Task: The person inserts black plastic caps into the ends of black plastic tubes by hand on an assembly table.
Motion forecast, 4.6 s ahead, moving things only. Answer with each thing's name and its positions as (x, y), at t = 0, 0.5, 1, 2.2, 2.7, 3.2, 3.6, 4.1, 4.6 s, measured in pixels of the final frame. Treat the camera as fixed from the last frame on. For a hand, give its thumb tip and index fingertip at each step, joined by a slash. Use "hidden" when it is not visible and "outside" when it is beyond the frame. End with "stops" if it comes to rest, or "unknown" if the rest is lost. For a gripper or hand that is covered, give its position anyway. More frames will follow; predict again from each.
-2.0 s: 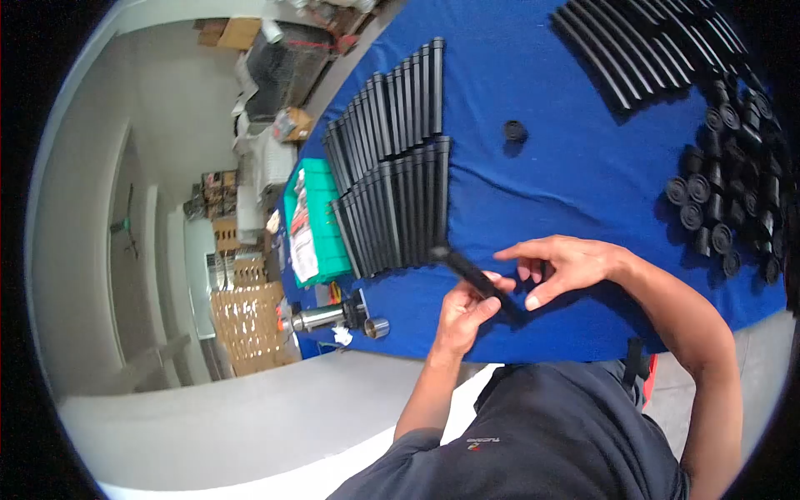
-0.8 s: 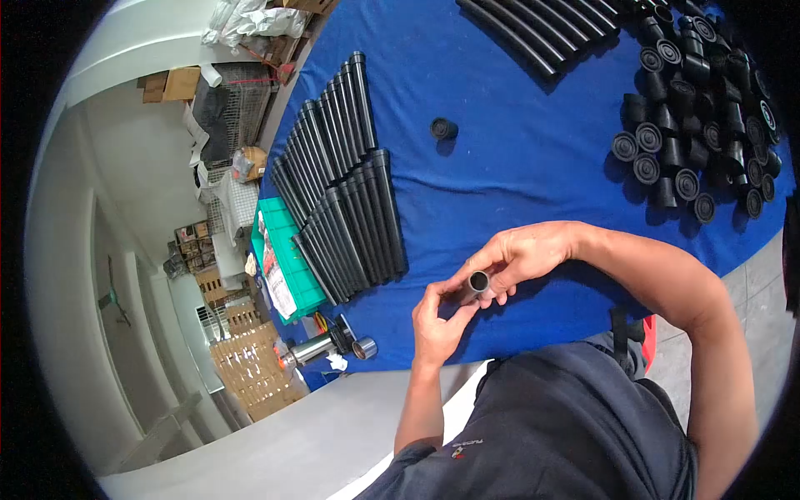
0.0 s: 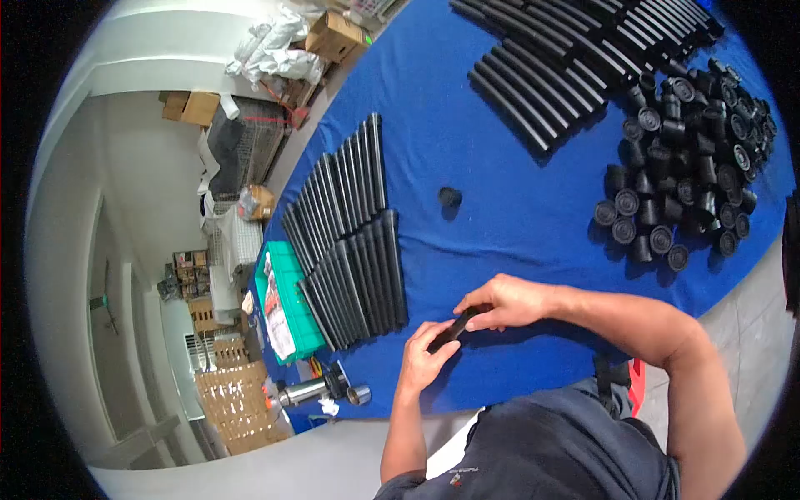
black plastic tube: (455, 329) (455, 328) (454, 332) (444, 344) (404, 344) (404, 340) (403, 341) (409, 338) (431, 330)
black plastic cap: (449, 197) (449, 197) (427, 250) (468, 302) (469, 293) (468, 298) (468, 302) (468, 300) (482, 302)
left hand: (458, 343)/(451, 324) (455, 206)/(435, 181) (445, 254)/(417, 227) (445, 322)/(467, 299) (431, 330)/(427, 311) (442, 325)/(430, 312) (446, 323)/(433, 312) (445, 321)/(437, 310) (417, 344)/(415, 327)
right hand: (471, 329)/(460, 315) (475, 308)/(463, 299) (463, 285)/(455, 276) (460, 315)/(456, 303) (467, 307)/(452, 288) (465, 316)/(457, 301) (467, 320)/(458, 299) (467, 317)/(459, 296) (474, 324)/(463, 301)

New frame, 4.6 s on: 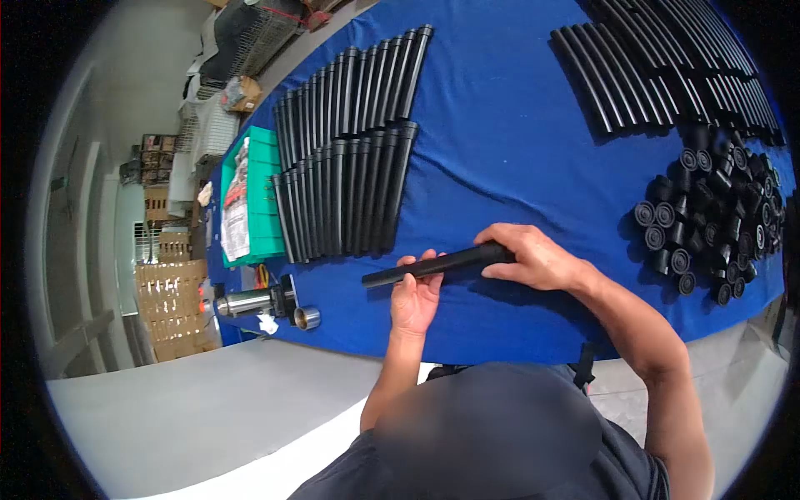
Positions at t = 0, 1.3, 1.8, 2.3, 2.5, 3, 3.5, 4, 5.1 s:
black plastic cap: (502, 252) (503, 254) (497, 261) (492, 268) (492, 266) (490, 275) hidden hidden hidden
left hand: (407, 278)/(409, 257) (415, 288)/(411, 266) (415, 287)/(413, 264) (423, 288)/(423, 265) (426, 288)/(424, 266) (418, 285)/(423, 265) (417, 279)/(423, 261) stops
right hand: (488, 273)/(482, 244) (483, 273)/(480, 256) (487, 277)/(485, 254) (482, 285)/(478, 264) (477, 282)/(475, 263) (480, 291)/(480, 272) (478, 290)/(474, 267) stops

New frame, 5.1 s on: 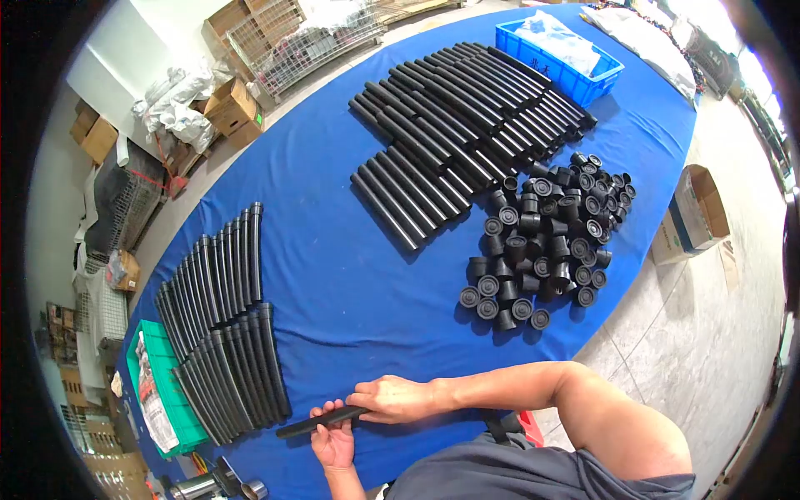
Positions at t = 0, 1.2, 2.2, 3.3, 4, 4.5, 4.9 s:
black plastic tube: (322, 420) (306, 427) (317, 413) stops

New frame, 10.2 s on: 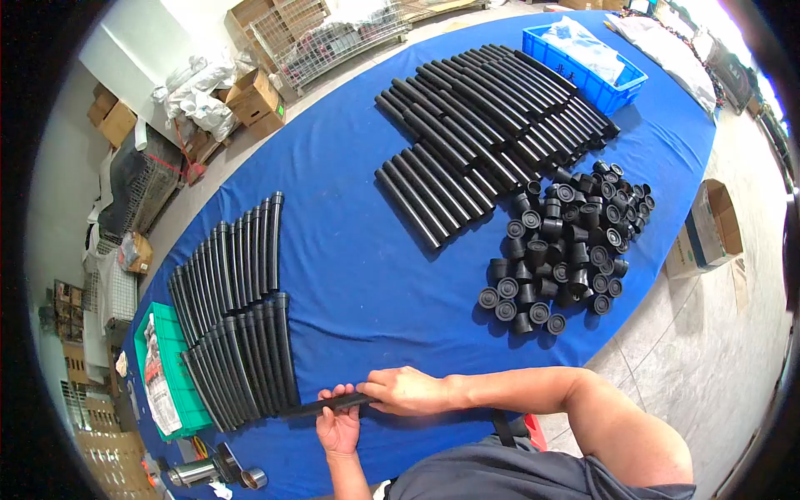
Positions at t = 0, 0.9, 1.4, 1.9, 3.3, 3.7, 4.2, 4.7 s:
black plastic tube: (329, 404) (329, 403) (330, 406) (330, 404) (334, 407) (345, 406) (286, 382) (285, 346)
black plastic cap: hidden hidden (377, 398) hidden (388, 377) (390, 373) (291, 343) (280, 298)
left hand: (325, 411)/(325, 393) (327, 411)/(326, 392) (328, 413)/(326, 395) (327, 411)/(326, 394) (313, 422)/(309, 407) (326, 424)/(312, 404) (293, 405)/(276, 394) (253, 367)/(240, 362)
right hand: (374, 408)/(367, 392) (374, 408)/(359, 387) (378, 409)/(363, 395) (373, 406)/(366, 390) (373, 395)/(366, 389) (377, 394)/(371, 389) (365, 371)/(358, 341) (367, 376)/(359, 350)

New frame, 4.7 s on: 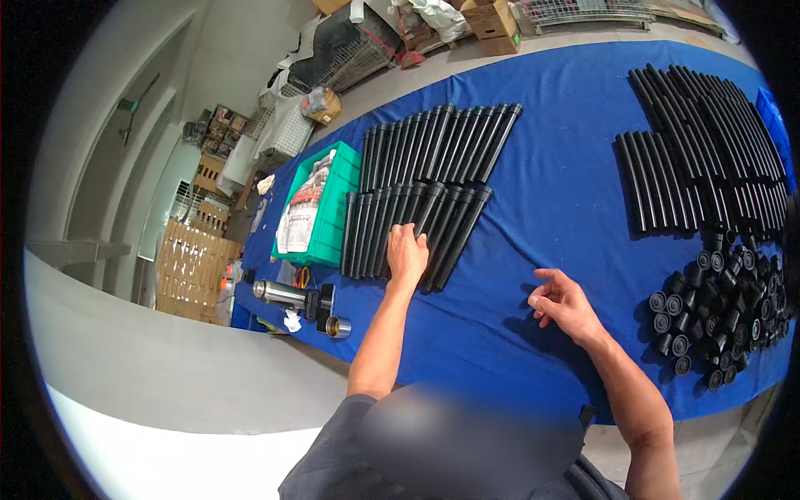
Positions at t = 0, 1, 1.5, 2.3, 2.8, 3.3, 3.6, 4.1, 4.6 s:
black plastic tube: (641, 100) (641, 100) (641, 100) (641, 100) (641, 100) (632, 102) (628, 97) (574, 143) (600, 185)
left hand: (421, 236)/(411, 226) (444, 226)/(430, 215) (628, 208)/(629, 182) (666, 207)/(663, 180) (665, 207)/(663, 178) (633, 110)/(630, 101) (639, 105)/(635, 95) (578, 154)/(569, 120) (609, 189)/(597, 158)
right hand: (532, 299)/(535, 275) (527, 309)/(526, 302) (523, 332)/(526, 326) (524, 332)/(525, 325) stops

